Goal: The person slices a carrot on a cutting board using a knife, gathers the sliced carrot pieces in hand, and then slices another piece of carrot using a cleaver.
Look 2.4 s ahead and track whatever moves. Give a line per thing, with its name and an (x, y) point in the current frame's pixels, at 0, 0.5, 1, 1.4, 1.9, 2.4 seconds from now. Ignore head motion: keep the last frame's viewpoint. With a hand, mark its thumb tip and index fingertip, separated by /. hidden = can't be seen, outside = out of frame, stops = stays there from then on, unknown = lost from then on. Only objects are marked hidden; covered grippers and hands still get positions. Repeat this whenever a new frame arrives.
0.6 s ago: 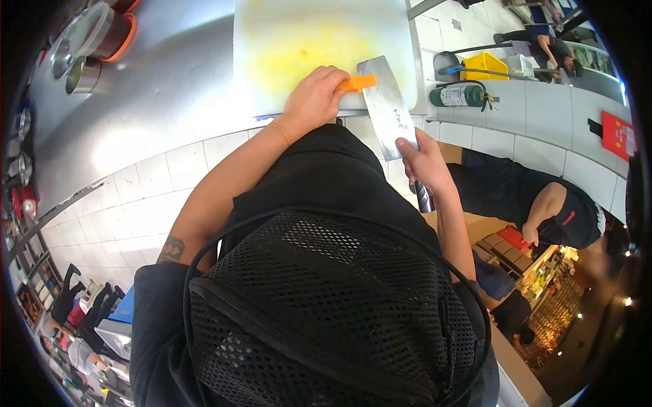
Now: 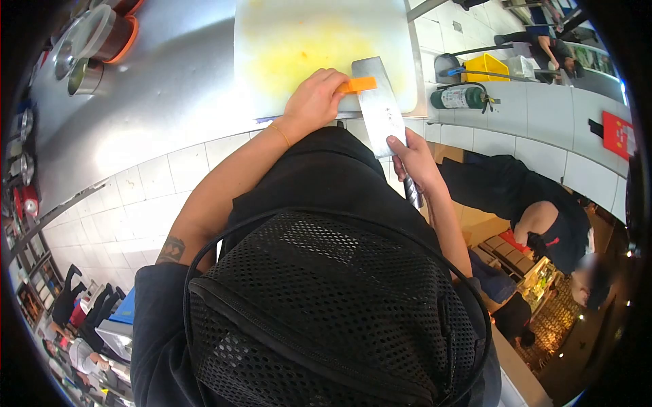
right hand: (389, 135)/(386, 137) (391, 136)/(388, 136) (394, 136)/(394, 134) (394, 126)/(396, 118) (395, 132)/(393, 133) (388, 127)/(384, 128)

